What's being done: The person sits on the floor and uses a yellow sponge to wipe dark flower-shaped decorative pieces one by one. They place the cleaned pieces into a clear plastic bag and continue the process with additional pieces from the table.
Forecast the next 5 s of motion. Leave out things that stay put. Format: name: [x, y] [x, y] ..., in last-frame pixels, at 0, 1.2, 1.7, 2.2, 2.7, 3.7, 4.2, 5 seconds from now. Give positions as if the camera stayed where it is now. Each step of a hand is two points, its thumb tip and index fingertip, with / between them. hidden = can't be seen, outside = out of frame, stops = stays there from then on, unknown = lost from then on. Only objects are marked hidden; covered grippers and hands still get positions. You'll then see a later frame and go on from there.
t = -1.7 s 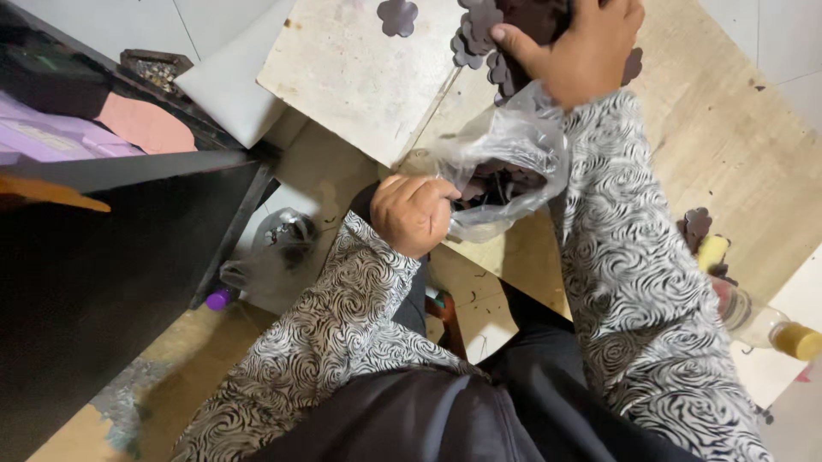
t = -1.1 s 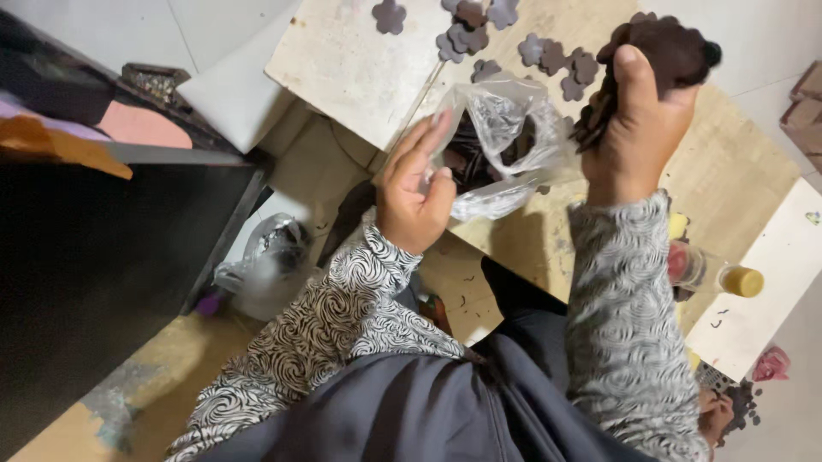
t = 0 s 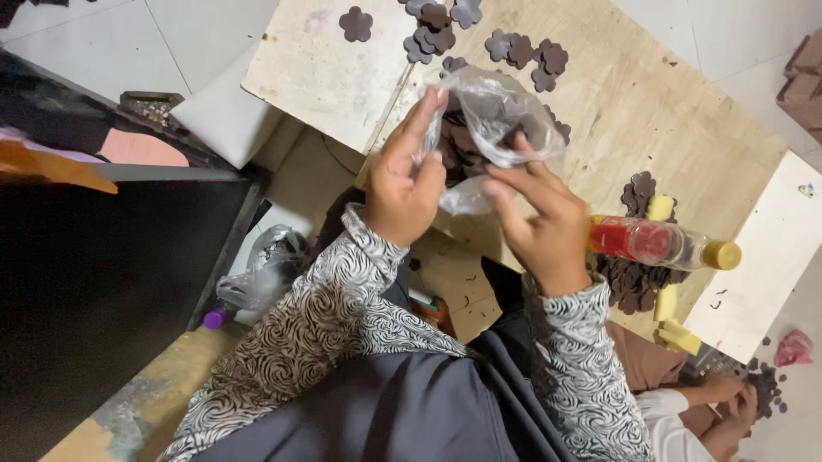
clear plastic bag: [491, 135] [484, 177] [465, 171] [453, 151] [496, 174] [478, 176] [476, 174] [474, 164]
handful of dark flower-shaped pieces: hidden [502, 81] [564, 114] [494, 151] hidden hidden hidden hidden
single dark flower-shaped piece: [356, 24] [356, 24] [356, 24] [356, 24] [357, 26] [397, 97] stops
left hand: [433, 156]/[428, 85] [457, 196]/[492, 136] [419, 184]/[434, 117] [458, 195]/[484, 127] [410, 65]/outside unknown
right hand: [502, 194]/[509, 170] [463, 114]/[489, 68] [547, 100]/[550, 94] [479, 141]/[474, 136] [513, 181]/[542, 152] [493, 214]/[523, 183] [490, 214]/[519, 179] [484, 195]/[514, 174]

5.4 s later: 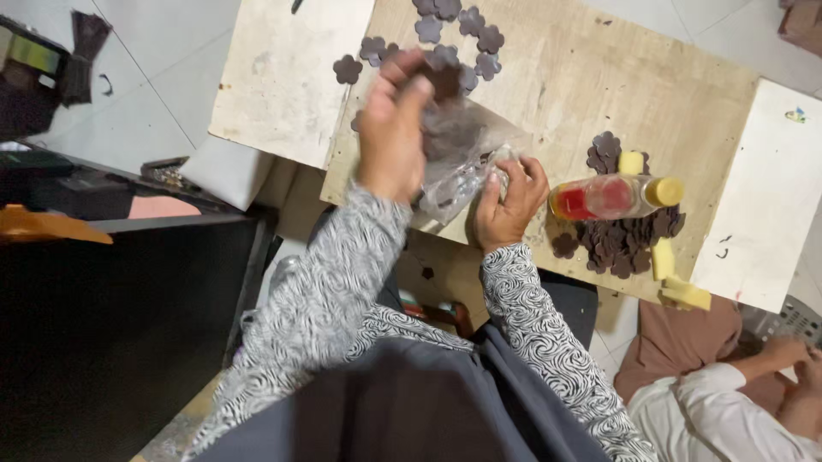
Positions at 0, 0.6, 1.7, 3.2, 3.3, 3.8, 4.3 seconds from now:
handful of dark flower-shaped pieces: [437, 77] [471, 143] hidden hidden hidden hidden hidden
handful of dark flower-shaped pieces: [412, 71] [412, 71] [412, 71] [436, 64] [412, 44] [469, 142] [453, 145]
left hand: [427, 84]/[418, 53] [460, 143]/[461, 118] [468, 166]/[475, 121] [453, 65]/[454, 45] [431, 32]/[421, 13] [478, 132]/[473, 116] [470, 138]/[448, 108]
right hand: [493, 165]/[503, 147] [499, 167]/[540, 124] [518, 211]/[516, 203] [498, 195]/[504, 172] [497, 196]/[503, 173] [480, 184]/[503, 150] [490, 191]/[503, 165]

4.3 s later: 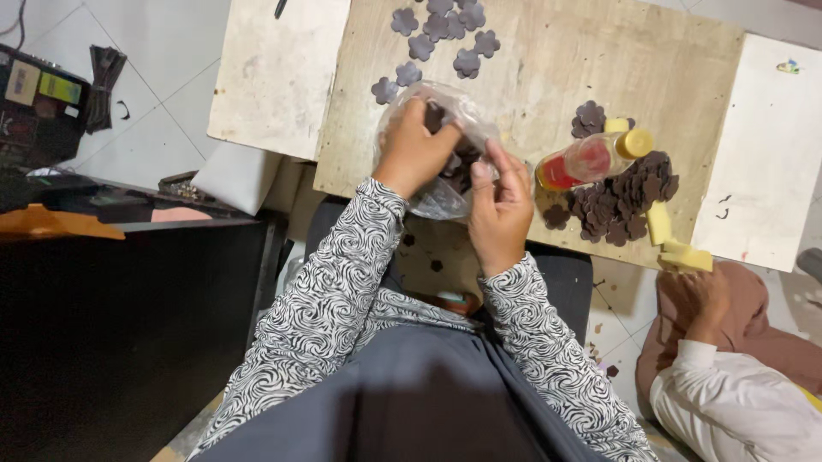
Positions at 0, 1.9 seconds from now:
clear plastic bag: [437, 148] [441, 186]
handful of dark flower-shaped pieces: [442, 24] [429, 52]
left hand: [457, 121]/[433, 95] [449, 28]/[440, 31]
right hand: [478, 169]/[489, 143] [490, 197]/[490, 176]

